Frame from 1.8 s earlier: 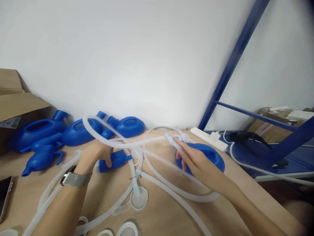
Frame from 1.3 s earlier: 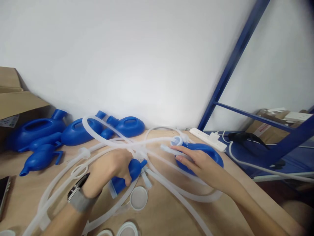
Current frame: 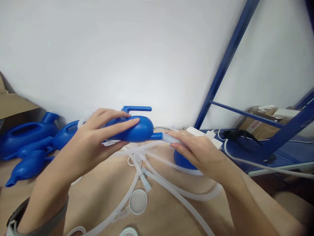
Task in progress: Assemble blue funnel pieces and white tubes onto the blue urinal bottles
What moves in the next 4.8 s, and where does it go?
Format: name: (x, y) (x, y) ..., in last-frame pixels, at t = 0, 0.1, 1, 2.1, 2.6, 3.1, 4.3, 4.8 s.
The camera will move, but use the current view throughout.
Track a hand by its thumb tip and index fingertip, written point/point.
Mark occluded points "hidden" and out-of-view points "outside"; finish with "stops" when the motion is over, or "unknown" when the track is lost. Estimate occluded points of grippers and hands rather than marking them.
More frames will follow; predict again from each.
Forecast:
blue funnel piece with handle: (130, 129) (134, 131) (139, 130) (155, 143) (168, 146) (157, 146) (162, 153) (126, 131)
white corrugated tube: (112, 143) (113, 145) (84, 129) (85, 139) (79, 154) (74, 157) (68, 180) (115, 174)
left hand: (127, 135)/(142, 122) (129, 137)/(146, 125) (143, 129)/(129, 114) (156, 153)/(145, 132) (157, 149)/(167, 142) (157, 155)/(152, 135) (158, 158)/(162, 151) (130, 134)/(118, 124)
right hand: (172, 142)/(162, 134) (174, 142)/(163, 136) (185, 143)/(175, 145) (189, 134)/(177, 144) (184, 133)/(190, 151) (177, 133)/(179, 148) (175, 136)/(173, 151) (184, 136)/(174, 120)

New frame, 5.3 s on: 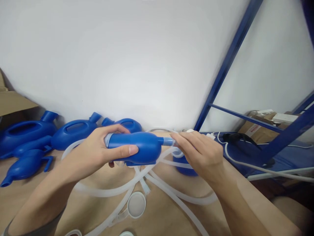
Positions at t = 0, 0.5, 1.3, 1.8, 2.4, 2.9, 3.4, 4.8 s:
blue funnel piece with handle: (134, 147) (131, 145) (133, 145) (145, 152) (162, 159) (160, 159) (152, 161) (126, 139)
white corrugated tube: (110, 193) (112, 193) (117, 178) (80, 145) (76, 170) (84, 168) (86, 152) (119, 172)
left hand: (135, 148)/(130, 139) (131, 146)/(127, 136) (134, 156)/(130, 132) (145, 168)/(145, 140) (152, 169)/(162, 169) (167, 170)/(155, 150) (156, 164)/(148, 146) (129, 139)/(121, 128)
right hand: (175, 142)/(169, 137) (175, 148)/(169, 140) (176, 151)/(166, 150) (184, 154)/(178, 168) (176, 140)/(179, 160) (182, 140)/(181, 158) (177, 147)/(177, 163) (186, 152)/(184, 138)

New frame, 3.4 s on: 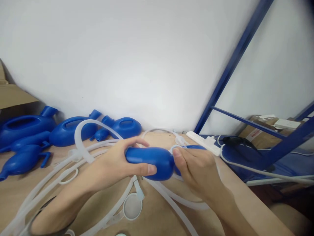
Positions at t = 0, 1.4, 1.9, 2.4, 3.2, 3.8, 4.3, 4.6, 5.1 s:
blue funnel piece with handle: (151, 162) (125, 139) (116, 126) (130, 134) (140, 140) (141, 141) (141, 141) (139, 139) (141, 137)
white corrugated tube: (82, 151) (116, 174) (115, 171) (116, 175) (120, 169) (121, 169) (124, 167) (128, 164) (135, 162)
metal wire hose clamp: hidden (204, 154) (183, 126) (201, 131) (177, 134) (173, 137) (172, 136) (171, 137) (175, 134)
left hand: (155, 165)/(148, 146) (128, 139)/(121, 127) (120, 123)/(111, 115) (131, 132)/(124, 124) (139, 140)/(133, 130) (141, 142)/(135, 132) (143, 143)/(135, 133) (144, 144)/(134, 131) (146, 147)/(136, 128)
right hand: (177, 149)/(177, 165) (187, 155)/(185, 140) (194, 130)/(172, 137) (196, 133)/(183, 139) (174, 136)/(165, 142) (170, 139)/(165, 143) (169, 140)/(167, 141) (167, 140)/(166, 144) (174, 138)/(169, 144)

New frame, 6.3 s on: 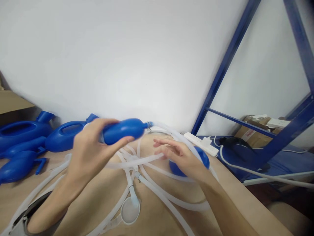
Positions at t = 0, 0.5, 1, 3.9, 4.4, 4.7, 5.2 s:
blue funnel piece with handle: (124, 131) (113, 117) (104, 105) (185, 139) stops
white corrugated tube: (125, 165) (121, 162) (117, 160) (146, 166) stops
metal wire hose clamp: (149, 126) (133, 104) (117, 83) hidden hidden hidden hidden
blue urinal bottle: (190, 163) (189, 166) (185, 166) (190, 161) stops
blue funnel piece with handle: (103, 125) (103, 125) (103, 125) (103, 125) (103, 125) (101, 135) (91, 133)
right hand: (161, 145)/(154, 141) (173, 149)/(167, 136) (166, 155)/(161, 137) (202, 168)/(209, 154) outside unknown

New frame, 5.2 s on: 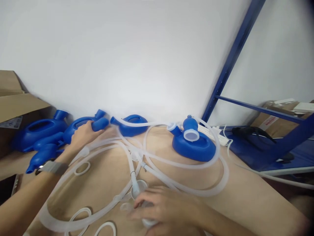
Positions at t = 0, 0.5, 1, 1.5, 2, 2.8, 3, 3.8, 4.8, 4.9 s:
blue funnel piece with handle: (98, 125) (94, 164) (103, 171) (132, 157) (134, 156) (136, 160) (135, 161) (138, 158) (112, 151) (111, 151)
white plastic ring: (105, 231) (105, 231) (125, 204) (160, 151) (159, 152) (160, 154) (160, 154) (161, 156) (133, 151) (133, 150)
translucent cap with strap: (139, 189) (139, 189) (139, 189) (139, 189) (139, 189) (139, 189) (139, 189) (139, 189) (141, 186) (145, 184)
translucent cap with strap: (150, 215) (144, 217) (144, 217) (144, 217) (144, 217) (144, 217) (144, 217) (144, 217) (146, 214) (150, 207)
left hand: (106, 125)/(93, 122) (95, 172)/(92, 151) (100, 180)/(101, 158) (126, 167)/(131, 140) (130, 168)/(133, 140) (134, 171)/(136, 143) (133, 175)/(134, 144) (124, 171)/(146, 166) (111, 161)/(116, 136) (110, 162)/(117, 137)
right hand: outside/(126, 220) (138, 194)/(139, 188) (124, 221)/(132, 215) (161, 164)/(162, 138) (161, 169)/(157, 142) (160, 171)/(157, 142) (161, 171)/(158, 141) (160, 142)/(156, 160) (146, 209)/(143, 195) (148, 200)/(146, 194)

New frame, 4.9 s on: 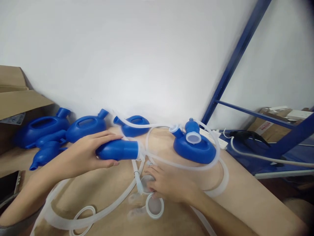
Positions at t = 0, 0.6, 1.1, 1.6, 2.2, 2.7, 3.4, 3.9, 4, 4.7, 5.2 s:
blue funnel piece with handle: (118, 150) (126, 154) (135, 158) (135, 159) (139, 164) (157, 174) (157, 182) (158, 186) (158, 188) (163, 210) (153, 172)
white plastic ring: (139, 150) (145, 154) (156, 158) (158, 160) hidden hidden hidden hidden hidden hidden hidden
translucent cap with strap: (148, 184) (155, 168) (159, 158) (162, 160) (164, 163) (181, 170) (183, 180) (187, 187) (187, 189) (198, 209) hidden
translucent cap with strap: (155, 205) (155, 185) stops
left hand: (117, 160)/(123, 136) (125, 164)/(130, 139) (134, 166)/(138, 142) (134, 168)/(136, 142) (139, 168)/(139, 149) (153, 187)/(153, 157) (143, 195)/(161, 182) (160, 201)/(159, 165) (159, 204)/(159, 167) (156, 225)/(161, 180) (146, 190)/(164, 172)
right hand: (151, 199)/(149, 194) (158, 178)/(162, 174) (158, 164)/(153, 144) (161, 175)/(160, 150) (162, 188)/(163, 154) (195, 139)/(161, 132) (173, 143)/(155, 137) (175, 154)/(160, 133) (176, 158)/(159, 135) (185, 225)/(159, 153) (166, 142)/(155, 128)

